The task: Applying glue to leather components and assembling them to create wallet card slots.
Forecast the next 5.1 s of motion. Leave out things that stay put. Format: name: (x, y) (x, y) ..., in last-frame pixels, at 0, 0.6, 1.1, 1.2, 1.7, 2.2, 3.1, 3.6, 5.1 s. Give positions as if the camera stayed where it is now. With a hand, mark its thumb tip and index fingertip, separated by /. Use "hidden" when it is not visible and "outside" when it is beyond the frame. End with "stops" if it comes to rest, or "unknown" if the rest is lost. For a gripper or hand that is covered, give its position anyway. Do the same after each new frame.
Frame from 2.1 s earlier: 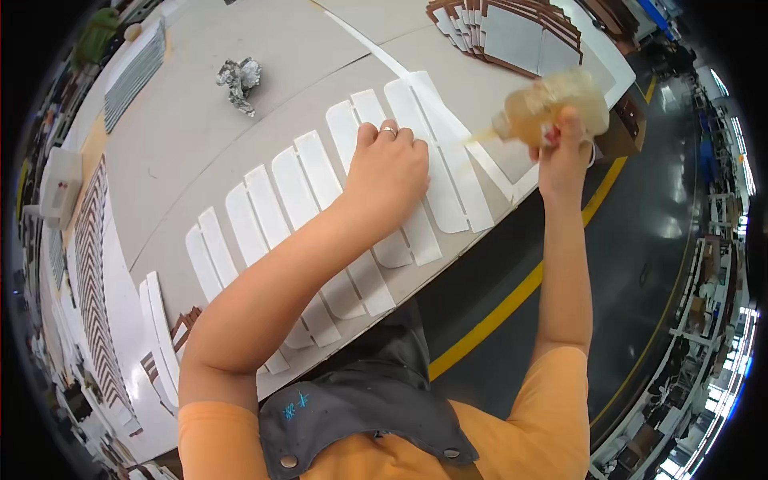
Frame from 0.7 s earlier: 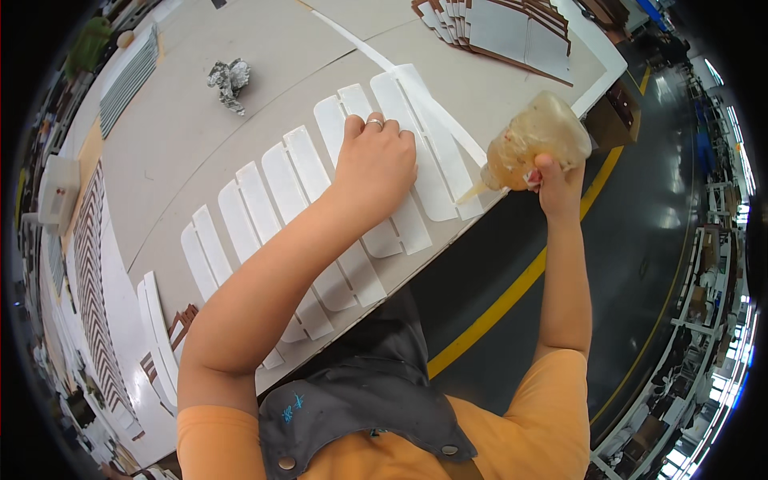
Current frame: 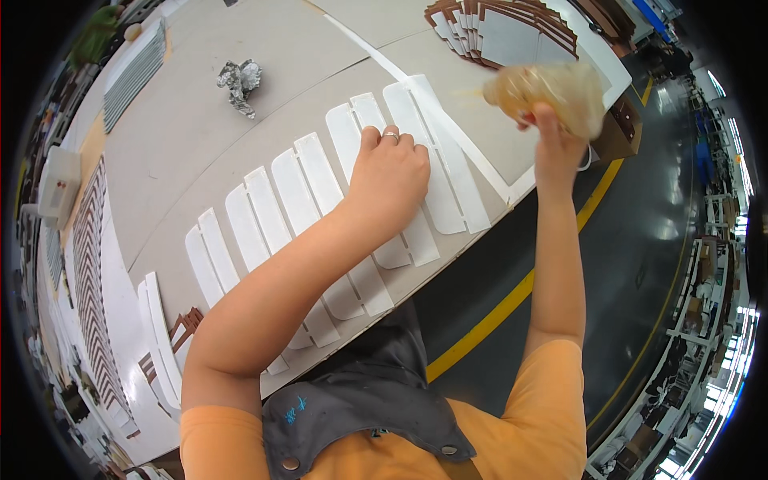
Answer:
translucent glue squeeze bottle: (544, 96) (497, 49) (531, 96) (538, 110) (571, 189) (566, 141) (514, 140) stops
stack of white slotted cards: (157, 336) (157, 336) (157, 336) (157, 336) (157, 336) (157, 336) (157, 336) (175, 335) (197, 158)
white slotted strip: (212, 262) (212, 262) (212, 262) (212, 262) (212, 262) (212, 262) (217, 273) (69, 359) (199, 381)
left hand: (412, 178)/(401, 164) (420, 184)/(411, 172) (415, 178)/(411, 166) (413, 176)/(408, 165) (408, 174)/(402, 159) (403, 144)/(396, 119) (240, 339)/(233, 336) (82, 416)/(78, 415) (183, 416)/(173, 416)
right hand: (535, 102)/(552, 88) (481, 53)/(517, 45) (530, 89)/(536, 87) (543, 103)/(544, 102) (580, 190)/(579, 173) (558, 124)/(581, 103) (284, 184)/(278, 162) (225, 389)/(182, 372) (245, 356)/(233, 345)

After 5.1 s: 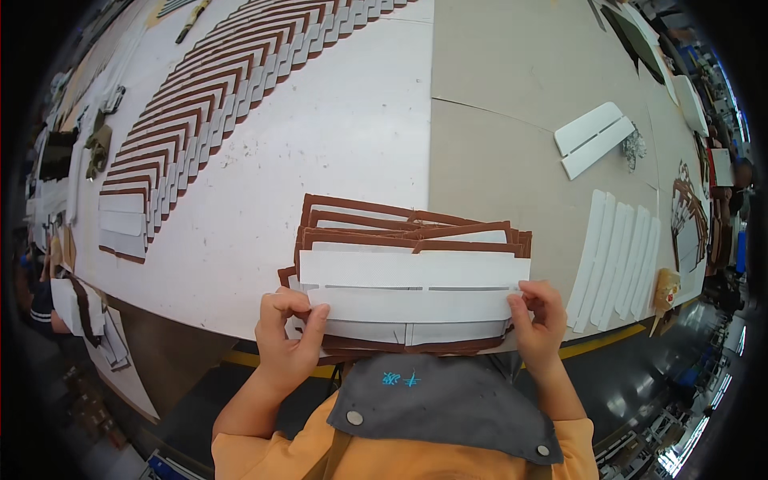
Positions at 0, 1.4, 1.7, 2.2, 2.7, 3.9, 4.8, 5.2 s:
left hand: (319, 309)/(305, 301) (323, 301)/(334, 272) (303, 302)/(331, 270) (296, 300)/(324, 273) (359, 305)/(372, 266) (317, 259)/(299, 214) (295, 246)/(283, 218) (303, 250)/(289, 217)
right hand: (511, 299)/(522, 285) (501, 297)/(503, 279) (499, 297)/(502, 277) (493, 293)/(497, 269) (488, 283)/(488, 246) (444, 245)/(446, 239) (440, 303)/(443, 254) (484, 291)/(484, 248)

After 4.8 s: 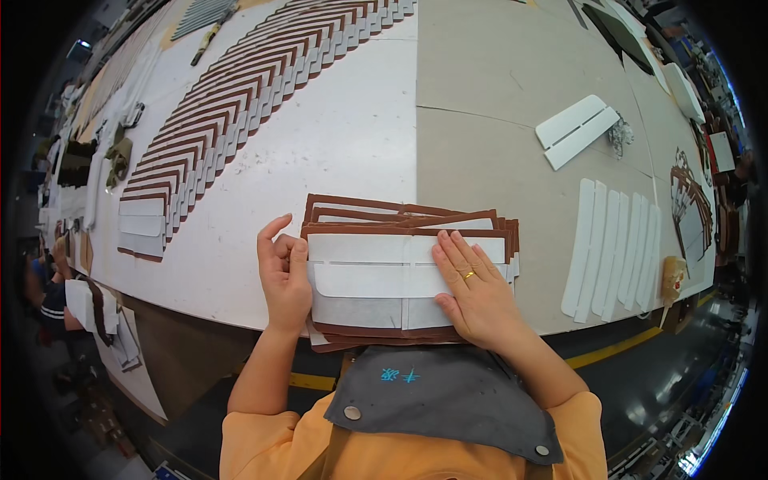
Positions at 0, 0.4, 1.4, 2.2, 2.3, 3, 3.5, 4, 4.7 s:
white slotted strip: (406, 264) (398, 268) (388, 271) (423, 117) (456, 78) (538, 34) (536, 34) (542, 29) (542, 29)
white slotted strip: (584, 250) (584, 250) (584, 250) (584, 250) (584, 250) (584, 250) (584, 250) (588, 246) (600, 246)
brown leather panel with grey lining: (404, 304) (402, 307) (389, 302) (422, 148) (456, 107) (537, 46) (535, 47) (540, 40) (540, 40)
left hand: (300, 242)/(289, 217) (306, 245)/(295, 216) (322, 258)/(286, 217) (330, 126)/(306, 81) (373, 76)/(353, 34) (492, 37)/(495, 25) (503, 54)/(502, 42) (457, 94)/(462, 81) (358, 211)/(373, 186)
right hand: (437, 297)/(437, 248) (480, 283)/(477, 242) (489, 244)/(490, 238) (534, 117)/(530, 116) (556, 84)/(550, 83) (584, 54)/(585, 53) (589, 59)/(593, 54) (580, 186)/(582, 183) (601, 183)/(603, 187)

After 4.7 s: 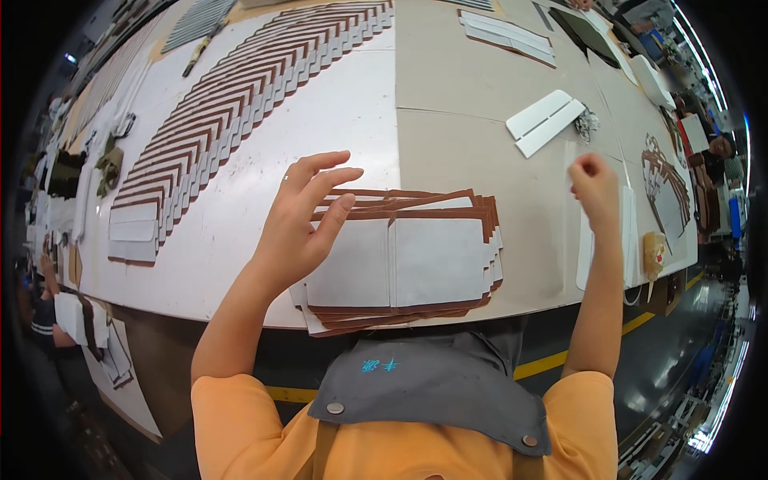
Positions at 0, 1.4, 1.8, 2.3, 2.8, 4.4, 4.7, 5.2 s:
white slotted strip: (576, 222) (420, 186) (401, 260) (399, 253) (395, 255) (395, 246) (392, 249) (384, 247)
brown leather panel with grey lining: (392, 262) (392, 262) (392, 262) (392, 262) (392, 262) (392, 262) (396, 298) (394, 291)
left hand: (346, 199)/(360, 176) (325, 230)/(301, 224) (321, 291)/(319, 269) (318, 281)/(321, 252) (325, 285)/(326, 252) (377, 299)/(374, 254) (367, 292)/(362, 273) (315, 245)/(295, 211)
right hand: (571, 166)/(573, 170) (549, 210)/(572, 160) (477, 292)/(489, 258) (474, 286)/(474, 259) (477, 287)/(473, 261) (433, 237)/(424, 212) (426, 230)/(425, 223) (432, 226)/(434, 222)

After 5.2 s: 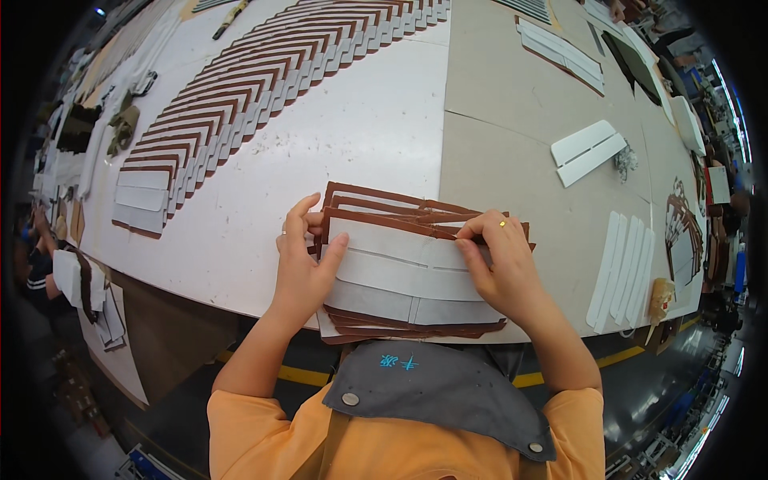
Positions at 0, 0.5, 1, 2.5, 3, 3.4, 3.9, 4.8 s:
white slotted strip: (420, 264) (414, 260) (429, 260) (552, 55) (551, 54) (557, 56) stops
white slotted strip: (607, 271) (607, 271) (607, 271) (607, 271) (607, 271) (607, 271) (584, 280) (550, 113)
brown leather panel with grey lining: (415, 302) (403, 296) (428, 294) (551, 70) (549, 67) (553, 68) (556, 61) (556, 61)
left hand: (338, 241)/(320, 202) (329, 228)/(323, 192) (435, 293)/(440, 242) (511, 51)/(511, 36) (507, 46)/(508, 40) (507, 47)/(506, 41) (484, 95)/(487, 88) (453, 200)/(452, 177)
right hand: (465, 243)/(469, 239) (502, 244)/(502, 242) (503, 242)/(501, 246) (589, 78)/(597, 78) (587, 77)/(589, 77) (603, 79)/(605, 82) (597, 234)/(601, 236) (643, 163)/(650, 140)

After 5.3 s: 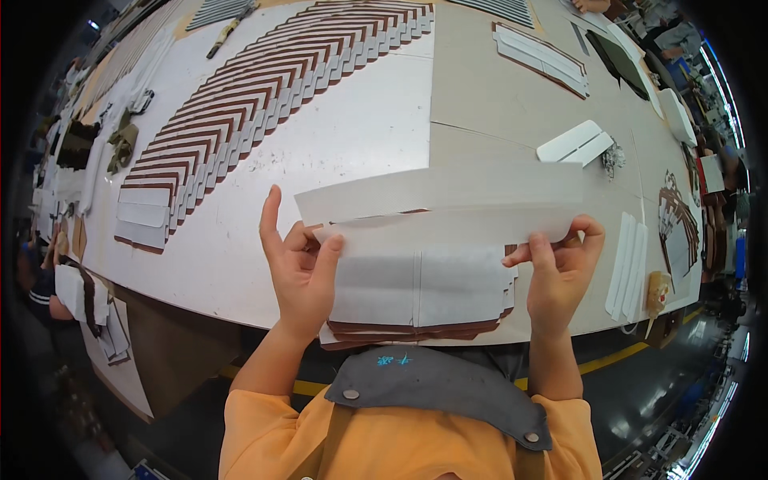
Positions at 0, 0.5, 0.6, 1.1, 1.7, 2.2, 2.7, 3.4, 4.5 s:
white slotted strip: (438, 206) (423, 259) (423, 259) (423, 255) (420, 256) (430, 254) (431, 251) (428, 258) (443, 259)
brown leather panel with grey lining: (418, 284) (418, 284) (418, 284) (418, 284) (418, 284) (418, 284) (418, 284) (418, 284) (414, 300)
left hand: (336, 240)/(289, 193) (349, 292)/(354, 274) (348, 290)/(353, 271) (346, 289)/(352, 268) (348, 285)/(355, 264) (340, 287)/(349, 265) (367, 283)/(372, 259) (383, 292)/(396, 273) (358, 244)/(357, 209)
right hand: (535, 236)/(565, 215) (499, 300)/(506, 280) (496, 302)/(500, 282) (492, 300)/(492, 279) (494, 300)/(494, 279) (493, 294)/(493, 264) (489, 275)/(485, 247) (451, 246)/(447, 230) (514, 248)/(506, 239)

